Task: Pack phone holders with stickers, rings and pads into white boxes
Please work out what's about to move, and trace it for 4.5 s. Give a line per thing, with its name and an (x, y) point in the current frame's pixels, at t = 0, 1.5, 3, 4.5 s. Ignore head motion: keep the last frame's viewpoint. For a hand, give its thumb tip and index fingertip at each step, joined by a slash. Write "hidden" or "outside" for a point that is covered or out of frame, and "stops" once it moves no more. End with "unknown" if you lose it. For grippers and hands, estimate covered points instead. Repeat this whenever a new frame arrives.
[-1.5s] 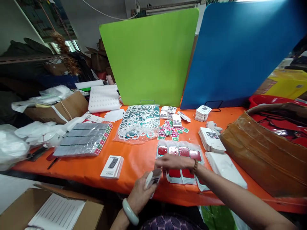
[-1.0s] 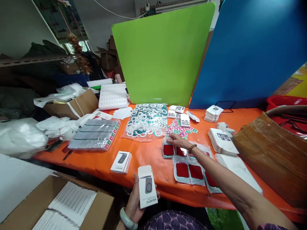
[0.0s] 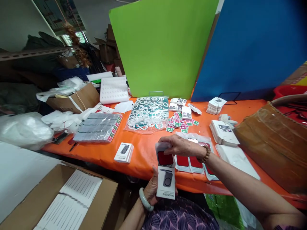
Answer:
white phone holder box: (166, 182) (173, 199) (174, 201) (123, 146)
left hand: (155, 166)/(174, 178) (168, 185)/(169, 186) (169, 183)/(168, 188) (129, 143)/(123, 136)
right hand: (166, 153)/(160, 149) (177, 190)/(175, 185) (173, 184)/(177, 188) (182, 114)/(185, 109)

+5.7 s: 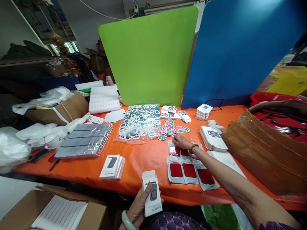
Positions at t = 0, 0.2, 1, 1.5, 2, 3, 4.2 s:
white phone holder box: (152, 194) (153, 192) (161, 197) (164, 202) (165, 200) (171, 218) (169, 222)
red pad in clear wrapper: (175, 150) (173, 147) (164, 162) (163, 177) hidden hidden hidden
left hand: (151, 182)/(156, 190) (152, 181)/(156, 188) (159, 196)/(170, 195) (159, 203)/(174, 197) (163, 209)/(174, 186) (165, 202)/(165, 205) (167, 206)/(165, 207)
right hand: (174, 140)/(175, 142) (174, 136)/(177, 140) (164, 156)/(159, 151) (162, 174)/(156, 168) (167, 187)/(164, 184) (172, 202)/(172, 206) (168, 199)/(172, 207)

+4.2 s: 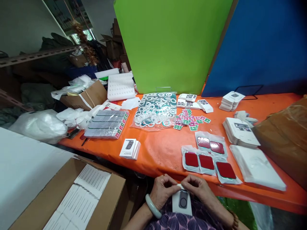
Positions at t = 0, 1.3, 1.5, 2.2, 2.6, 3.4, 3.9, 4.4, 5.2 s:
white phone holder box: (182, 201) (133, 148) (129, 144) (127, 146) stops
white phone holder box: (205, 106) (204, 101) (204, 103) (170, 170) (168, 176) (178, 186) (179, 187) (181, 194) (182, 197)
red pad in clear wrapper: (191, 160) (191, 160) (191, 160) (191, 160) (188, 152) (179, 161) (178, 168) (178, 178) hidden
right hand: (182, 182)/(185, 189) (200, 107)/(204, 103) (202, 107)/(206, 104) (185, 144)/(186, 145) (184, 142)/(189, 145) (177, 156)/(171, 149) (176, 165)/(174, 162) (183, 181)/(178, 175) (185, 191)/(183, 183)

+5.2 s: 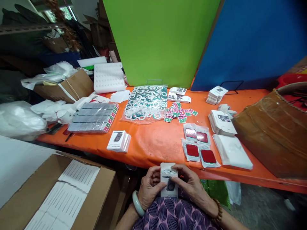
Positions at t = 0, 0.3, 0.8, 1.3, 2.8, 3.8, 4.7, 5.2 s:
white phone holder box: (169, 182) (169, 185) (169, 185) (172, 189) (154, 154) hidden (137, 145) (137, 145)
white phone holder box: hidden hidden hidden hidden (182, 93) (169, 87) (179, 94) (180, 140)
left hand: (167, 183)/(161, 169) (165, 176)/(164, 176) (165, 174)/(163, 177) (171, 179)/(167, 179) (159, 162)/(152, 147) unknown
right hand: (173, 177)/(171, 170) (171, 179)/(166, 176) (171, 175)/(168, 176) (177, 180)/(174, 180) (184, 180)/(182, 165) (166, 90)/(169, 87) (177, 95)/(174, 91) (181, 133)/(173, 134)

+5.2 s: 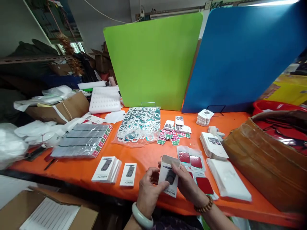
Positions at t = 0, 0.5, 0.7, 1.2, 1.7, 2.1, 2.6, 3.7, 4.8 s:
white phone holder box: (169, 177) (168, 204) (160, 197) (153, 190) (158, 189) (160, 200) (161, 202) (165, 220) (165, 223)
red pad in clear wrapper: (184, 157) (184, 157) (183, 156) (182, 152) (172, 155) (162, 173) hidden hidden hidden
left hand: (168, 183)/(159, 173) (168, 210)/(175, 207) (155, 192)/(167, 200) (143, 180)/(160, 189) (148, 182)/(165, 193) (150, 194)/(169, 197) (153, 198)/(168, 190) (159, 205)/(159, 206) (163, 202)/(160, 205)
right hand: (173, 164)/(165, 163) (166, 173)/(168, 182) (180, 152)/(179, 151) (183, 141)/(186, 145) (172, 151)/(169, 144) (161, 167)/(158, 160) (161, 190)/(159, 186) (170, 210)/(169, 207) (163, 202)/(167, 207)

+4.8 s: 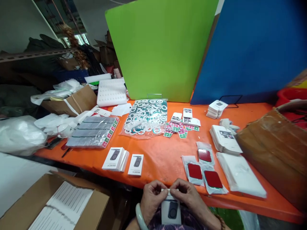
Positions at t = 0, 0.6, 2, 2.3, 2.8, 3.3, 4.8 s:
white phone holder box: (171, 210) (161, 183) (136, 163) stops
white phone holder box: (177, 117) (177, 117) (174, 113) (159, 148) (161, 167) (165, 178) (170, 190)
red pad in clear wrapper: (195, 171) (195, 171) (195, 171) (195, 171) (194, 169) (194, 167) (173, 167)
left hand: (169, 191)/(167, 193) (166, 187)/(159, 170) (154, 158)/(151, 153) (155, 147)/(164, 148) (168, 169)/(166, 164) (161, 166)/(170, 173) (160, 176)/(179, 186)
right hand: (170, 191)/(173, 196) (163, 175)/(161, 176) (174, 115)/(169, 113) (172, 162)/(164, 154) (181, 162)/(180, 163) (191, 154)/(194, 158) (172, 162)/(169, 156)

